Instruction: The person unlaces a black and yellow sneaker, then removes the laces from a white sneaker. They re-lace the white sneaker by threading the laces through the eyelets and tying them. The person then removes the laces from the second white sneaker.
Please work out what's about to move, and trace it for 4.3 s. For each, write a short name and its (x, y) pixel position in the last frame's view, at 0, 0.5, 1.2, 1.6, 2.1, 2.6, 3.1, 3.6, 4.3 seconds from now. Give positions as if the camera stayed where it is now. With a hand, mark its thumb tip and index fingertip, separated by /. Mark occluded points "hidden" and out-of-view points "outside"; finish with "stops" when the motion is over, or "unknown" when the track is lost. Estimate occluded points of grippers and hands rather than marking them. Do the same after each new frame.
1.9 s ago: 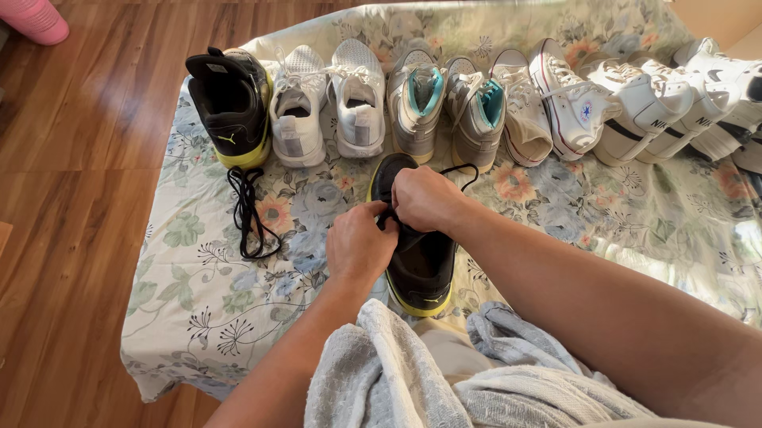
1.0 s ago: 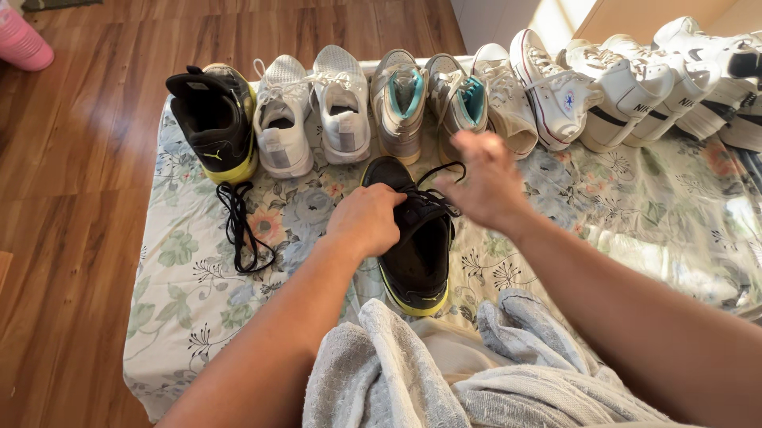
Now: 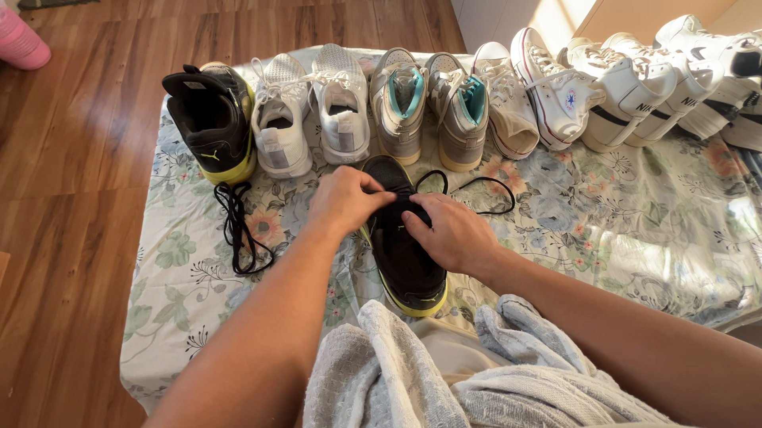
black and yellow sneaker: (405, 238) (400, 238) (399, 237) (401, 243) (403, 240) (396, 237) (397, 240) (401, 241) (405, 255)
black shoelace: (443, 185) (439, 195) (393, 199) (408, 196) (409, 194) (322, 205) (293, 190) (322, 206) (417, 195)
left hand: (384, 203)/(372, 199) (346, 167)/(307, 135) (341, 172)/(330, 175) (399, 204)/(399, 191) (389, 202)/(383, 203) (264, 165)/(256, 167) (377, 209)/(375, 199) (401, 184)/(397, 197) (417, 165)/(416, 152)
right hand: (406, 217)/(415, 199) (404, 217)/(413, 200) (404, 218)/(412, 200) (402, 222)/(410, 206) (400, 223)/(407, 201) (401, 223)/(408, 201) (399, 226)/(407, 203) (399, 232)/(409, 210) (396, 223)/(397, 219)

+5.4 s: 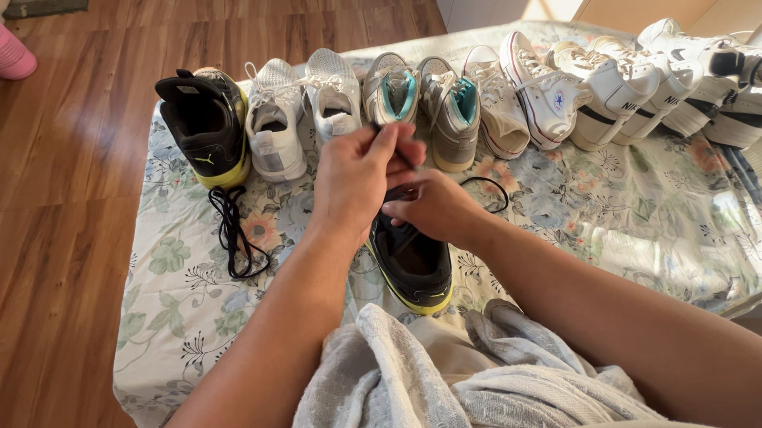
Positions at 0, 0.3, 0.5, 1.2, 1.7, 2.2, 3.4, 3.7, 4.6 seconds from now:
black and yellow sneaker: (407, 250) (407, 250) (407, 250) (409, 243) (404, 239) (394, 236) (383, 238) (380, 237) (429, 244)
black shoelace: (402, 190) (421, 163) (399, 159) (408, 180) (395, 180) (367, 172) (249, 179) (197, 169) (371, 193)
left hand: (389, 126)/(411, 131) (395, 126)/(411, 127) (413, 184)/(418, 171) (389, 198)/(388, 189) (381, 196)/(373, 199) (336, 185)/(327, 169) (81, 126)/(89, 131) outside (334, 99)/(371, 119)
right hand: (392, 214)/(386, 206) (392, 187)/(383, 197) (413, 142)/(396, 155) (395, 222)/(402, 192) (395, 229)/(403, 191) (394, 227)/(400, 196) (388, 233)/(387, 205) (394, 235)/(387, 206) (379, 222)/(369, 209)

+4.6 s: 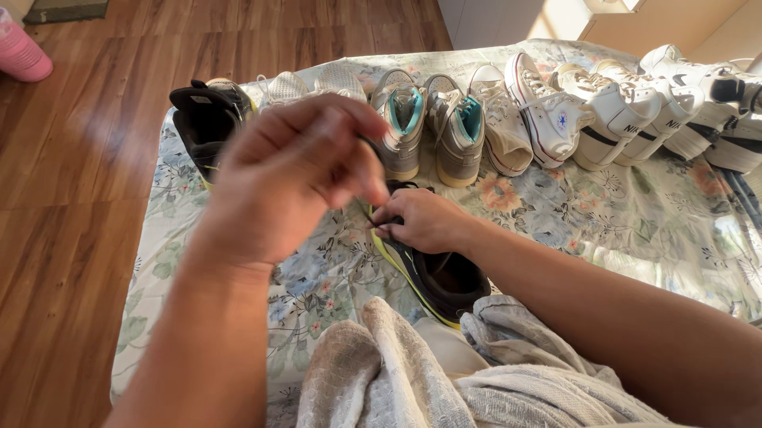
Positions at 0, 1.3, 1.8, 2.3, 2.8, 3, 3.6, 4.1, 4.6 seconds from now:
black and yellow sneaker: (429, 257) (431, 253) (426, 249) (429, 254) (448, 246) (447, 251) (457, 252) stops
black shoelace: (371, 208) (407, 192) (330, 226) (298, 249) (393, 212) (337, 240) (437, 193) (338, 242) (477, 175)
left hand: (337, 119)/(373, 138) (402, 218)/(397, 207) (300, 76)/(293, 96) (392, 218)/(381, 197) (396, 236)/(387, 215) (416, 215)/(406, 188) (428, 214)/(430, 206) (430, 186)/(433, 181) (441, 208)/(437, 208)
right hand: (380, 235)/(370, 222) (423, 244)/(430, 217) (421, 243)/(427, 221) (404, 215)/(395, 200) (437, 168)/(453, 152) (430, 202)/(425, 195) (472, 155)/(470, 163) (434, 199)/(437, 169) (657, 31)/(650, 53)

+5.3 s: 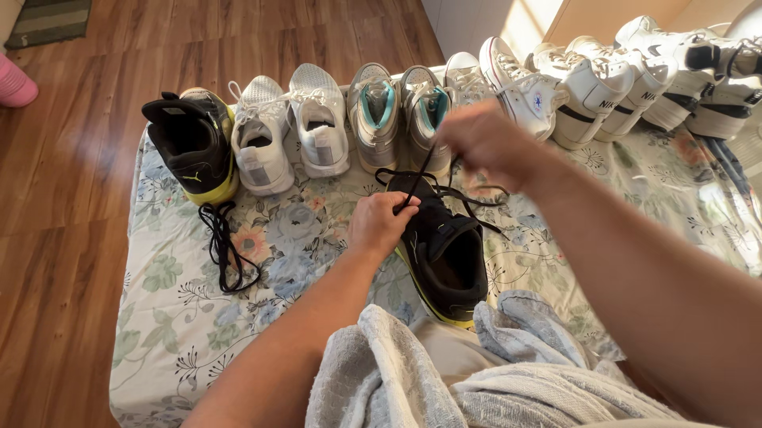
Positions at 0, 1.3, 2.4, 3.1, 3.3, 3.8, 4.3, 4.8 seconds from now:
black shoelace: (438, 181) (480, 197) (306, 165) (435, 191) (458, 197) (512, 189) (521, 192) (531, 205)
left hand: (415, 209)/(415, 201) (442, 197)/(435, 186) (135, 80)/(147, 114) (432, 198)/(427, 184) (442, 197)/(443, 193) (446, 199)/(445, 196) (445, 200)/(448, 195) (439, 198)/(441, 189)
right hand: (432, 129)/(445, 150) (526, 212)/(533, 186) (446, 200)/(449, 196) (446, 190)/(445, 192) (462, 176)/(462, 179) (599, 162)/(603, 167) (449, 209)/(447, 200) (578, 223)/(586, 223)

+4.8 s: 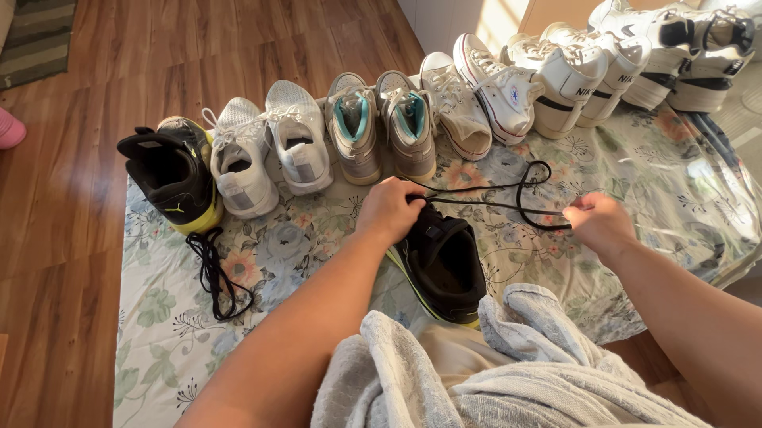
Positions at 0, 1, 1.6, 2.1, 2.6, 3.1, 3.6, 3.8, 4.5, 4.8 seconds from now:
black shoelace: (518, 196) (372, 233) (314, 227) (387, 227) (493, 194) (464, 196) (517, 184) (514, 182) (459, 208) (507, 186)
left hand: (422, 200)/(423, 191) (328, 263)/(327, 261) (190, 239)/(186, 246) (365, 257)/(357, 239) (417, 212)/(413, 208) stops
right hand: (565, 210)/(574, 208) (427, 214)/(426, 197) (426, 218)/(424, 199) (427, 218)/(427, 201) (428, 223)/(436, 202) (464, 137)/(460, 140) (424, 206)/(417, 195) (426, 203)/(427, 198) (433, 180)/(437, 189) (426, 196)/(424, 194)

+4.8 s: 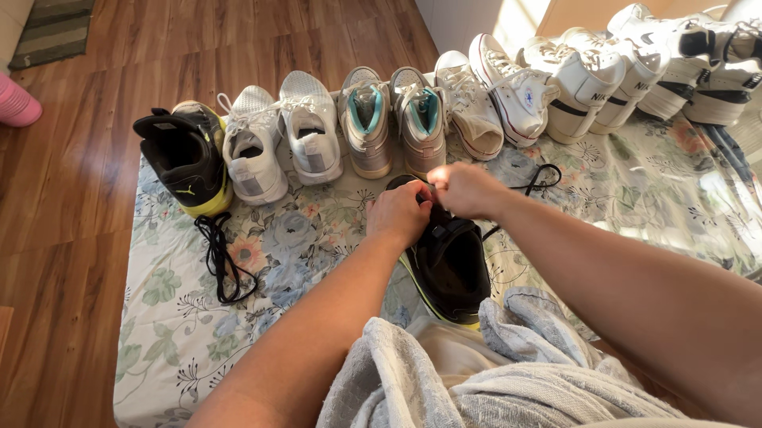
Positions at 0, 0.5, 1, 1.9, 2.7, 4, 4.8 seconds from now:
black and yellow sneaker: (444, 252) (439, 250) (446, 254) (445, 254) (430, 252) (20, 253) (49, 191)
black shoelace: (524, 189) (482, 214) (524, 188) (526, 188) (494, 197) stops
left hand: (429, 205)/(427, 202) (424, 201)/(425, 198) (428, 206)/(425, 205) (427, 204)/(425, 207) (433, 254)/(423, 239) (14, 290)/outside (8, 184)/(17, 181)
right hand: (440, 193)/(439, 191) (442, 186)/(452, 195) (437, 201)/(431, 195) (437, 197)/(438, 199) (455, 257)/(440, 209) (24, 224)/(34, 213) unknown

